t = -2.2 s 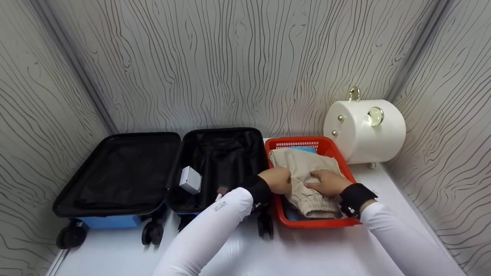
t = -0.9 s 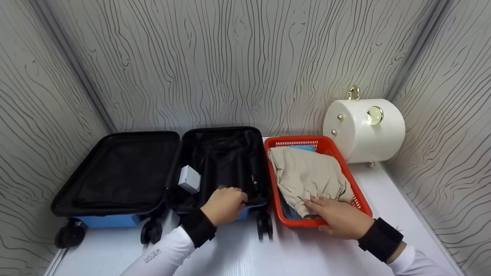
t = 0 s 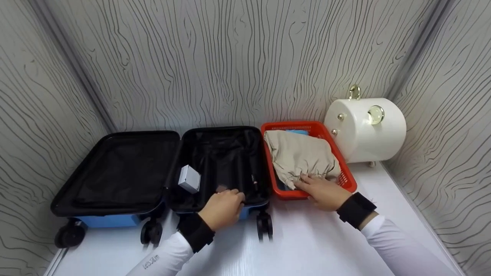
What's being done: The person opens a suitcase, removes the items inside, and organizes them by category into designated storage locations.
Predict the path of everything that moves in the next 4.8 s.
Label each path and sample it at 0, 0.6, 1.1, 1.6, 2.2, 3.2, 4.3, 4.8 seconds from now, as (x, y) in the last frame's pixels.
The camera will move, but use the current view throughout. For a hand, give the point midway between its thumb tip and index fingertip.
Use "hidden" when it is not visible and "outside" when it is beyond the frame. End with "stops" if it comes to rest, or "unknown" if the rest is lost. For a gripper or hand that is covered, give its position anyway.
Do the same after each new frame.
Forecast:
folded beige shorts: (301, 156) (298, 146) stops
red plastic basket: (306, 160) (301, 151) stops
round white cosmetics organizer: (364, 130) (364, 130) (364, 130) (364, 130) (361, 130) (365, 135) (397, 182) (403, 207)
right hand: (307, 197) (301, 186) (312, 166) (366, 122) (385, 116) (396, 129) (438, 185) (443, 209)

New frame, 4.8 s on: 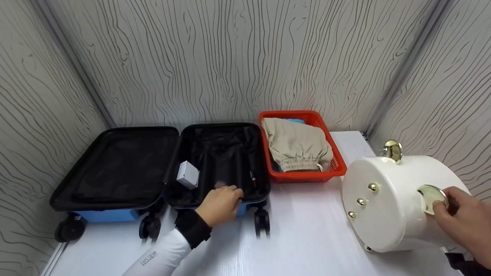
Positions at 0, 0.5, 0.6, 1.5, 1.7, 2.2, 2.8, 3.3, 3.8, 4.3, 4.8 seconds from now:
round white cosmetics organizer: (400, 202) (404, 204) (404, 204) (386, 214) (373, 212) (354, 217) stops
top organizer drawer with gold knob: (373, 187) (373, 187) (373, 187) (373, 187) (373, 187) (373, 187) (373, 187) (373, 187) (324, 209) (323, 210) (320, 216)
left hand: (246, 207) (246, 207) (246, 207) (246, 207) (246, 207) (246, 208) (259, 207) (310, 210) (326, 217) (323, 220) (307, 225)
right hand: (440, 205) (426, 161) (415, 157) (375, 167) (362, 165) (344, 170) (362, 171) (365, 180) stops

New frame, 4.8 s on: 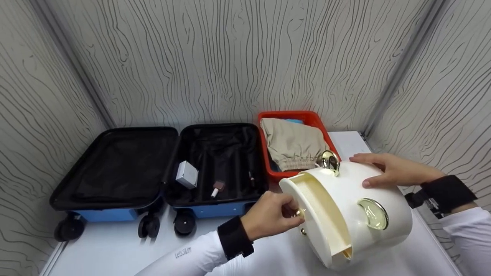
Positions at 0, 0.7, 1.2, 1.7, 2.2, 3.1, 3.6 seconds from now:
pink lip gloss with white cap: (218, 188) (218, 188) (218, 188) (218, 188) (217, 189) (234, 163) (287, 162)
left hand: (304, 223) (296, 227) (269, 181) (234, 176) (226, 191) (242, 170) (292, 169)

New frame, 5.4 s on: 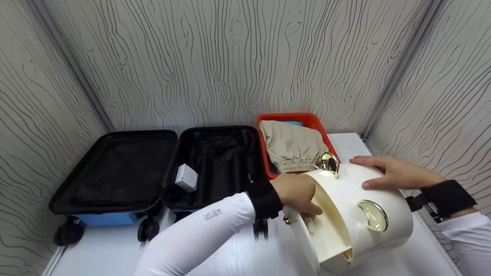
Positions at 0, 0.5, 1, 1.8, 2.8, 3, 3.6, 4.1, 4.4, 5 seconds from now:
top organizer drawer with gold knob: (316, 225) (316, 225) (314, 219) (318, 211) (320, 206) stops
left hand: (316, 214) (305, 197) (290, 231) (320, 219) (318, 232) (316, 233) (297, 238) (293, 240) (285, 209) (260, 170)

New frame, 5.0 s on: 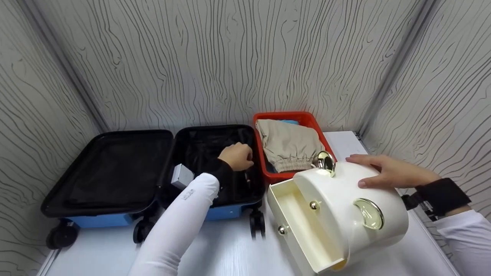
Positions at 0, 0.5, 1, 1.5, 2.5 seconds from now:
slim black makeup tube: (248, 180) (248, 181) (249, 181) (250, 182) (275, 168)
left hand: (257, 169) (254, 185) (255, 189) (253, 192) (286, 178)

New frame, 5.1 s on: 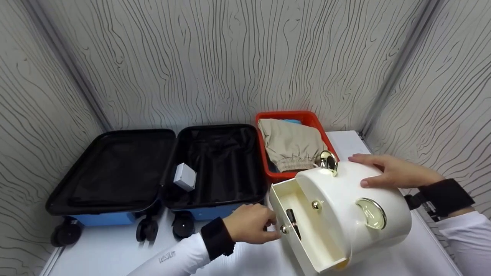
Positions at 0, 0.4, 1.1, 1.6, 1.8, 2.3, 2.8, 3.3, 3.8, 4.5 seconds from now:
bottom organizer drawer with gold knob: hidden hidden hidden (308, 236) (308, 236) (307, 234) (303, 237) (298, 237) stops
left hand: (282, 236) (292, 240) (310, 232) (314, 232) (307, 239) (306, 241) (295, 246) (288, 251) (264, 199) (206, 181)

